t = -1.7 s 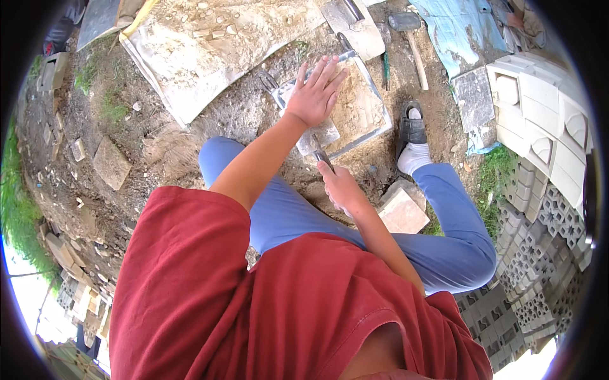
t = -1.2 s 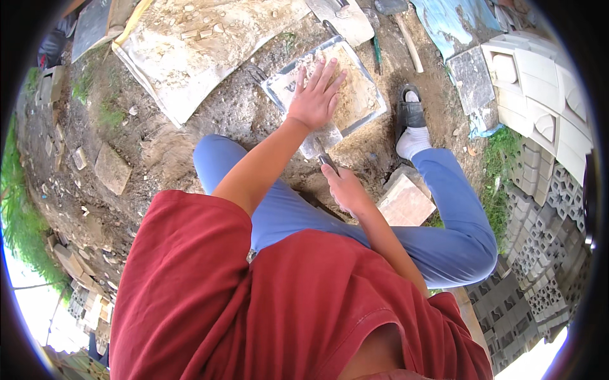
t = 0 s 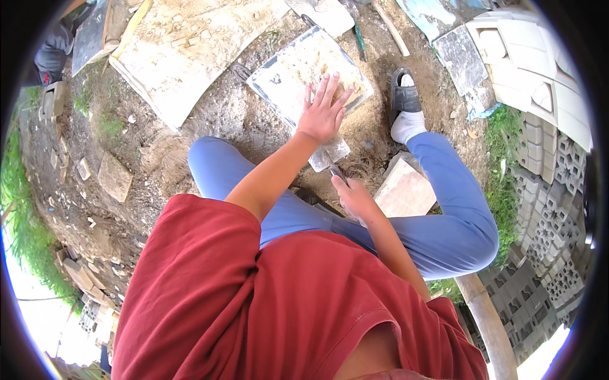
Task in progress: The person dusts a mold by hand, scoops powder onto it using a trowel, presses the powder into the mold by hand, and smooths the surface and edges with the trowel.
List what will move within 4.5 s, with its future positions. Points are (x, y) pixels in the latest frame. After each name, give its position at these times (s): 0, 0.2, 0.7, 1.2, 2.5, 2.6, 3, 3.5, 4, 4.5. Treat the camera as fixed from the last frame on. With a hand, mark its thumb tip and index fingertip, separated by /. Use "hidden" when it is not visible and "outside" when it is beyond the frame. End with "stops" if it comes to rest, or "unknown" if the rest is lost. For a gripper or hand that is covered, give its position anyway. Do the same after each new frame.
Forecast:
square metal trowel with black handle: (329, 156) (330, 157) (341, 185) (314, 101) (310, 82) (309, 80) (307, 80) (307, 81) (313, 88) (325, 102)
left hand: (343, 109)/(352, 87) (345, 111)/(355, 90) (368, 153)/(382, 136) (331, 36)/(334, 15) (322, 36)/(316, 21) (320, 35)/(315, 21) (315, 32)/(306, 19) (329, 49)/(338, 28) (333, 55)/(344, 36) (341, 66)/(356, 51)
right hand: (333, 176)/(341, 196) (336, 180)/(343, 200) (352, 201)/(353, 221) (330, 128)/(340, 153) (321, 97)/(333, 123) (319, 98)/(332, 124) (315, 97)/(332, 125) (314, 100)/(325, 132) (321, 106)/(328, 138) (334, 120)/(342, 147)

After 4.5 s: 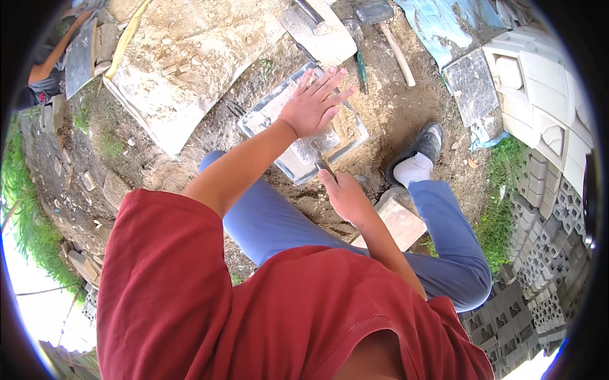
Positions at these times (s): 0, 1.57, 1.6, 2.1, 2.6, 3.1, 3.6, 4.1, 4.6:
square metal trowel with black handle: (316, 148) (353, 167) (352, 159) (314, 96) (312, 104) (317, 112) (327, 124) (344, 142) (359, 168)
left hand: (335, 106)/(354, 89) (392, 137)/(404, 111) (388, 123)/(400, 98) (331, 59)/(334, 43) (342, 67)/(351, 48) (349, 83)/(359, 58) (362, 98)/(374, 73) (374, 115)/(387, 91) (387, 141)/(402, 121)
right hand: (323, 170)/(330, 193) (365, 195)/(367, 213) (361, 184)/(365, 205) (320, 113)/(333, 141) (324, 117)/(337, 147) (326, 128)/(337, 158) (338, 144)/(346, 170) (354, 162)/(358, 187) (368, 188)/(371, 206)

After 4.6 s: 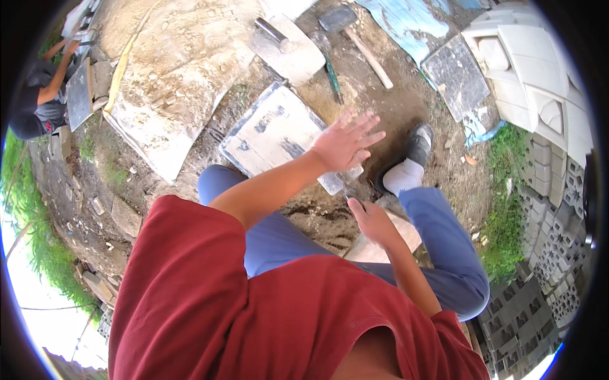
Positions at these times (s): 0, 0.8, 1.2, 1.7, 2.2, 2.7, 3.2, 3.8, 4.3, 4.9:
square metal trowel with black handle: (341, 180) (359, 204) (289, 118) (288, 122) (312, 160) (351, 190) (368, 175) (294, 138) (276, 155) (287, 160)
left hand: (368, 150)/(381, 127) (392, 183)/(407, 161) (308, 75)/(309, 52) (303, 85)/(308, 65) (338, 127)/(343, 98) (376, 163)/(381, 134) (291, 121)/(273, 98) (294, 165)/(284, 145) (256, 106)/(245, 99) (271, 108)/(260, 104)
right hand: (350, 199)/(359, 218) (369, 224)/(373, 244) (301, 140)/(320, 164) (293, 140)/(311, 164) (325, 178)/(336, 203) (362, 208)/(369, 231) (382, 205)/(386, 228) (318, 163)/(327, 171) (286, 173)/(304, 177) (289, 186)/(307, 198)

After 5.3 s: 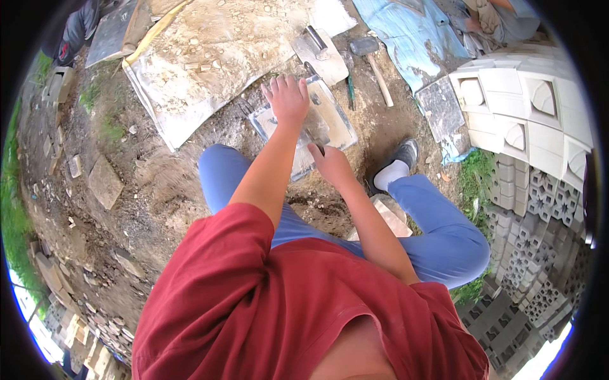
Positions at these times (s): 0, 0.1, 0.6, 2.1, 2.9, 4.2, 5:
square metal trowel with black handle: (307, 131) (311, 130) (312, 137) (390, 118) (401, 118) (349, 70) (342, 102)
left hand: (303, 82)/(290, 79) (306, 81)/(293, 80) (309, 84)/(296, 79) (329, 171)/(323, 145) (349, 150)/(346, 126) (327, 131)/(328, 114) (301, 123)/(294, 110)
right hand: (309, 147)/(320, 165) (310, 145)/(320, 163) (309, 150)/(318, 167) (396, 136)/(392, 161) (408, 142)/(401, 165) (357, 89)/(359, 100) (356, 115)/(360, 118)

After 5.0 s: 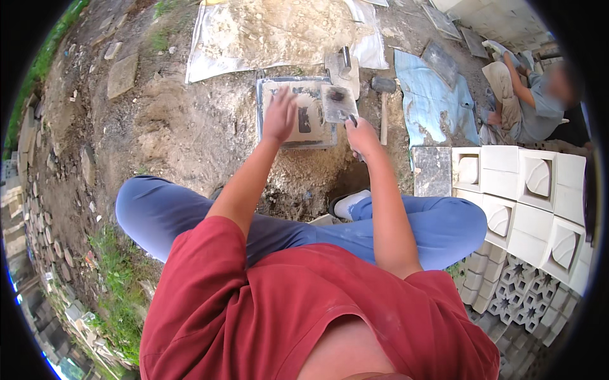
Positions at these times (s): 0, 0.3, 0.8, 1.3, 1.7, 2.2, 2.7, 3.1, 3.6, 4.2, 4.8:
square metal trowel with black handle: (340, 105) (326, 94) (329, 105) (328, 115) (327, 130) (329, 153) (330, 168) (349, 156) (312, 102) (319, 130) (326, 163)
left hand: (297, 105)/(298, 95) (320, 55)/(314, 61) (345, 70)/(335, 71) (344, 79)/(337, 65) (346, 90)/(339, 72) (345, 110)/(342, 91) (344, 126)/(346, 105) (339, 87)/(332, 69) (318, 54)/(312, 55) (335, 95)/(332, 76) (338, 127)/(336, 105)
right hand: (347, 120)/(350, 130) (333, 108)/(338, 118) (324, 118)/(327, 130) (321, 128)/(325, 142) (320, 145)/(325, 156) (321, 170)/(325, 180) (323, 185)/(328, 195) (344, 180)/(350, 188) (313, 117)/(318, 128) (310, 145)/(318, 154) (316, 182)/(323, 189)

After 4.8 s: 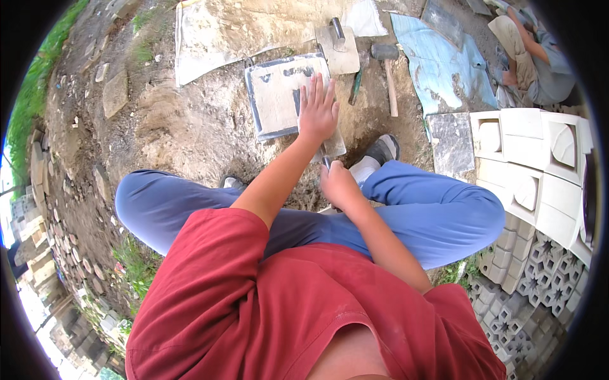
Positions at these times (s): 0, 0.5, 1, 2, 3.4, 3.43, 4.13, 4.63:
square metal trowel with black handle: (330, 144) (351, 140) (342, 96) (366, 83) (306, 28) (303, 27) (297, 28) (297, 28)
left hand: (338, 103)/(332, 80) (301, 104)/(286, 83) (253, 81)/(234, 72) (311, 96)/(297, 74) (267, 63)/(260, 68) (266, 62)/(259, 68) (257, 88)/(251, 77) (245, 119)/(243, 111)
right hand: (321, 166)/(331, 172) (357, 162)/(366, 172) (348, 118)/(357, 132) (372, 109)/(375, 124) (315, 42)/(325, 45) (312, 40)/(322, 42) (324, 163)/(313, 159) (310, 153)/(300, 150)

